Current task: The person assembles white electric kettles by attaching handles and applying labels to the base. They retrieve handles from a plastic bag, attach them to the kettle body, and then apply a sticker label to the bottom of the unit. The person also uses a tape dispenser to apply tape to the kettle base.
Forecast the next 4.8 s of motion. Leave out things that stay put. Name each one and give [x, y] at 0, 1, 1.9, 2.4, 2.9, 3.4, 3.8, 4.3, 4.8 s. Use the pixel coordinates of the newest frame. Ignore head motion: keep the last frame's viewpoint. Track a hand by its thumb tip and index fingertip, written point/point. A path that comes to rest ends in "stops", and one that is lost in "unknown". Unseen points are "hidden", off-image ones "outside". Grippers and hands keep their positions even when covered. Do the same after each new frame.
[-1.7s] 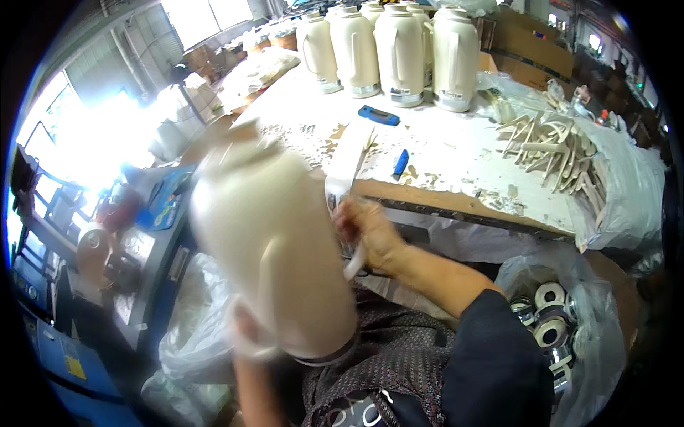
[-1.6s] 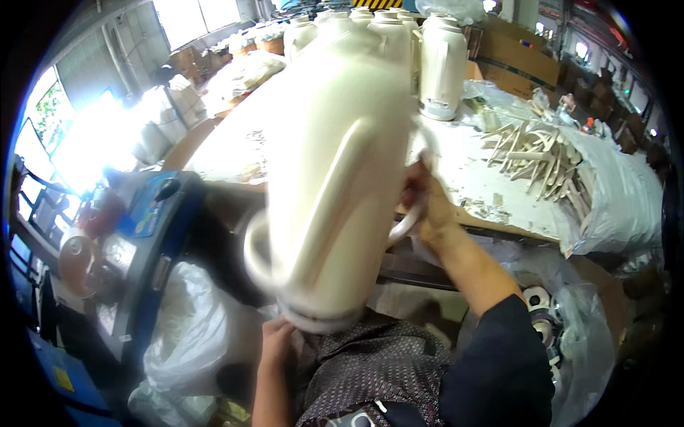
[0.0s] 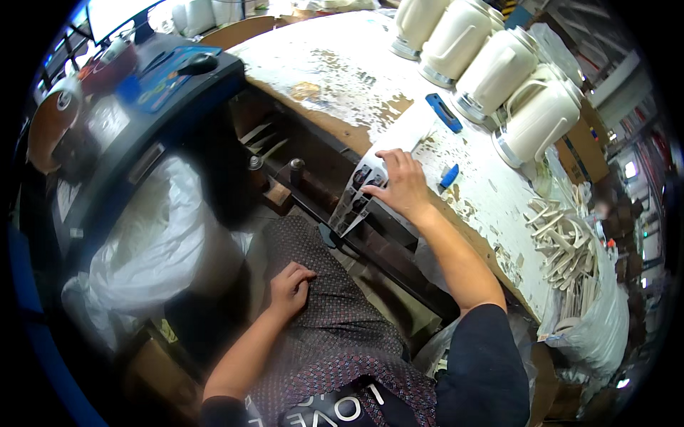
strip of label backing paper: [376, 171] [377, 154] [380, 169] stops
dark sticker label: hidden [365, 161] [239, 258] [242, 255] [242, 264] [245, 267] [236, 249] [239, 247] [249, 265]
left hand: [302, 280]/[311, 275] [296, 277]/[303, 275] [282, 268]/[287, 262] [281, 273]/[284, 261] [276, 270]/[279, 259] [279, 267]/[279, 258] [266, 261]/[267, 254] [273, 265]/[270, 256] [297, 266]/[297, 258]
right hand: [368, 184]/[380, 156] [375, 151]/[385, 148] [258, 251]/[255, 244] [254, 258]/[253, 252] [252, 260]/[253, 255] [256, 262]/[257, 257] [244, 264]/[247, 258] [250, 264]/[251, 257] [258, 255]/[257, 253]

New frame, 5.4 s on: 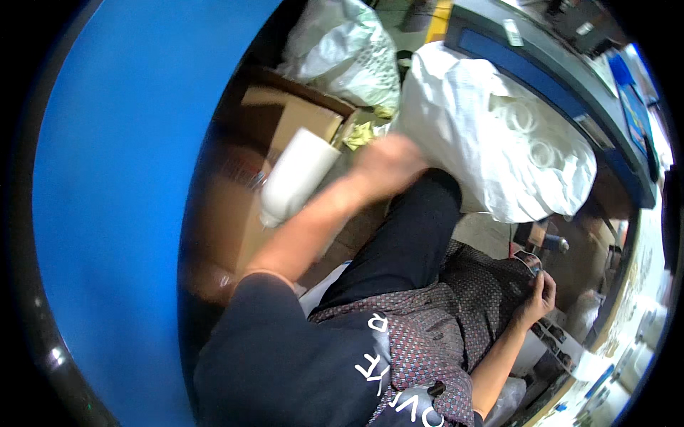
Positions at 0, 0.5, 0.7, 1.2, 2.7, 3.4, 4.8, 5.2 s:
white kettle body: [297, 174] [330, 174] [348, 175] hidden [509, 276] [523, 288] [533, 423] [483, 287]
dark sticker label: [528, 262] [522, 245] [528, 243] hidden [464, 327] [450, 314] hidden hidden
left hand: [416, 166]/[415, 159] [312, 158]/[297, 150] [324, 127]/[320, 110] outside [461, 319]/[484, 269] [453, 293]/[473, 259] [543, 293]/[559, 253] [486, 323]/[520, 294]
right hand: [539, 273]/[538, 273] [533, 258]/[532, 256] [528, 255]/[532, 245] unknown

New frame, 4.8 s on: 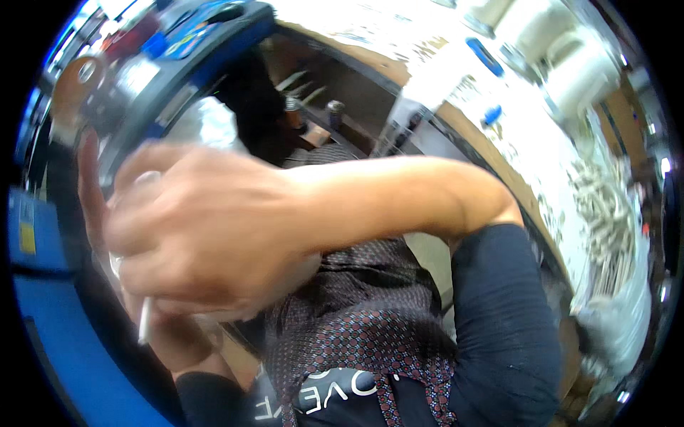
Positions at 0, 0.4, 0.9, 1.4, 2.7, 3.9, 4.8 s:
white kettle body: [219, 288] [284, 233] [293, 233] [293, 229] [310, 263] [277, 105] [111, 62]
white kettle body: [80, 94] [80, 94] [80, 94] [80, 94] [80, 94] [80, 94] [77, 216]
white plastic scrap with stem: [145, 315] outside hidden hidden hidden hidden hidden
white sealing ring: hidden hidden hidden [182, 120] [310, 256] hidden hidden
left hand: [156, 253]/[151, 230] [324, 238]/[298, 200] [315, 240]/[297, 237] [300, 233]/[291, 229] [346, 288]/[266, 231] [130, 129]/[132, 113] [114, 243]/[113, 238]
right hand: [160, 319]/[157, 281] outside [224, 134]/[225, 131] [181, 137]/[187, 131] [339, 267]/[326, 266] [337, 115]/[326, 88] [134, 44]/[130, 34]

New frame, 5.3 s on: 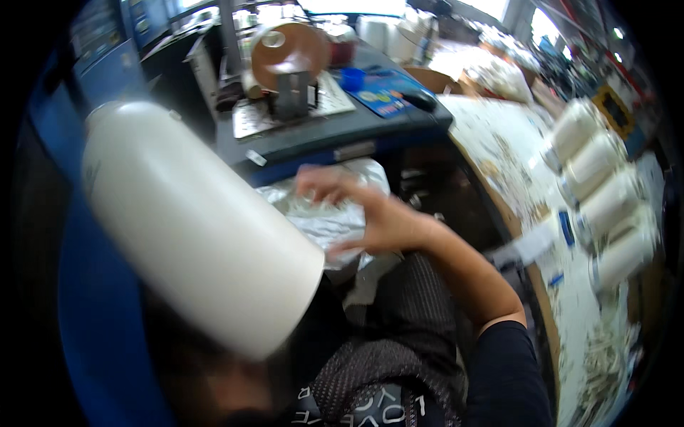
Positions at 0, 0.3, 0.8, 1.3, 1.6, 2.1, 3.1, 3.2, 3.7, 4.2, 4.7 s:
white kettle body: [201, 226] [329, 308] [382, 320] [348, 281] [335, 282] [328, 268] [332, 270] [341, 271] [338, 268] [310, 270] [358, 289]
chrome kettle base with purple rim: hidden hidden hidden outside outside outside outside outside outside [485, 378] [508, 291]
left hand: [215, 288]/[219, 267] [223, 299]/[234, 267] [256, 261]/[266, 244] [297, 200]/[306, 196] [273, 207]/[281, 200] [268, 185]/[279, 181] [279, 177]/[286, 173] [299, 177]/[300, 172] [285, 178]/[287, 176] [200, 247]/[222, 233] [234, 289]/[257, 274]
right hand: [328, 245]/[309, 188] [405, 299]/[401, 277] [441, 332]/[450, 311] outside outside outside outside outside [488, 423]/[494, 423] [448, 396]/[453, 358] [427, 330]/[470, 280]

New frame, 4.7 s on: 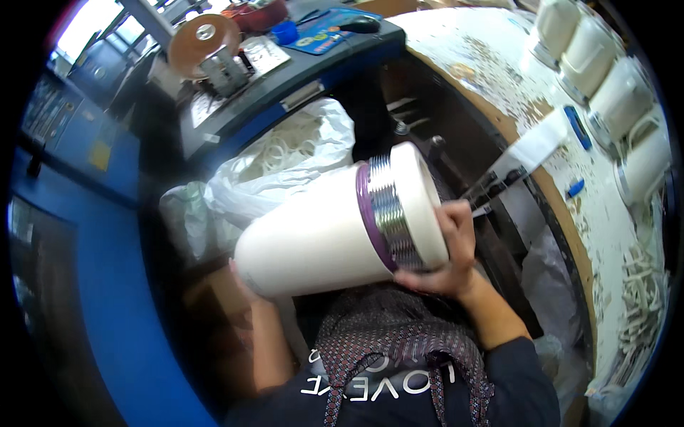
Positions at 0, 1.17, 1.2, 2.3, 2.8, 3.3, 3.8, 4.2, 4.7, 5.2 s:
white kettle body: [321, 233] [501, 327] [514, 338] [523, 322] [522, 365] [352, 268] [358, 275] [405, 260] [424, 271] [410, 330]
chrome kettle base with purple rim: [404, 208] [493, 251] [488, 250] hidden hidden hidden hidden hidden hidden hidden
white U-shaped handle: hidden hidden hidden [494, 355] [476, 204] [469, 162] [364, 158] [370, 152] [366, 166] [173, 223]
left hand: [231, 261]/[249, 241] [263, 229]/[249, 173] [263, 229]/[248, 173] [368, 207]/[375, 140] [418, 282]/[438, 235] [357, 304]/[304, 249] [367, 343]/[321, 272] [330, 218]/[336, 195] [349, 218]/[357, 202] [222, 196]/[259, 202]
right hand: [398, 268]/[429, 201] [515, 240]/[503, 215] [513, 269]/[513, 229] [500, 351]/[501, 354] [446, 344]/[451, 327] [436, 209]/[423, 219] [394, 214]/[390, 222] [410, 198]/[405, 185] [386, 287]/[377, 256] [367, 261]/[377, 213]

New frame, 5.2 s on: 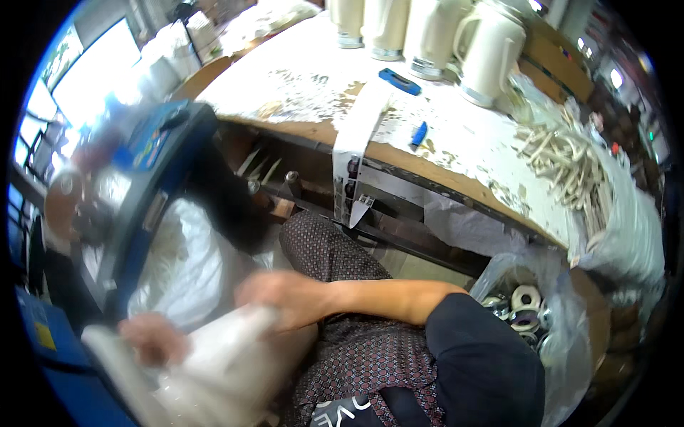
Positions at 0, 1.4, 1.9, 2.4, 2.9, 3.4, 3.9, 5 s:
white kettle body: [235, 368] [513, 50] stops
clear plastic bag of kettle bases: [529, 315] [529, 315] [529, 315] [548, 368] [529, 374] [544, 355] [496, 346] [495, 336]
brown cardboard box: [572, 341] [572, 341] [546, 345] [540, 336] [546, 363] [536, 361] [522, 367] [549, 342]
left hand: [127, 327]/[149, 319] [309, 226]/[313, 228] [275, 255]/[275, 254] [275, 232]/[276, 232] [287, 237]/[288, 238] [274, 260]/[274, 259] [309, 248]/[312, 245] [282, 263]/[281, 263]
right hand: [257, 322]/[240, 281] [499, 219]/[503, 193] [578, 378]/[586, 382] [568, 366]/[568, 368] [562, 368]/[573, 367] [573, 373]/[577, 376] [516, 407]/[519, 411] [429, 331]/[433, 317]

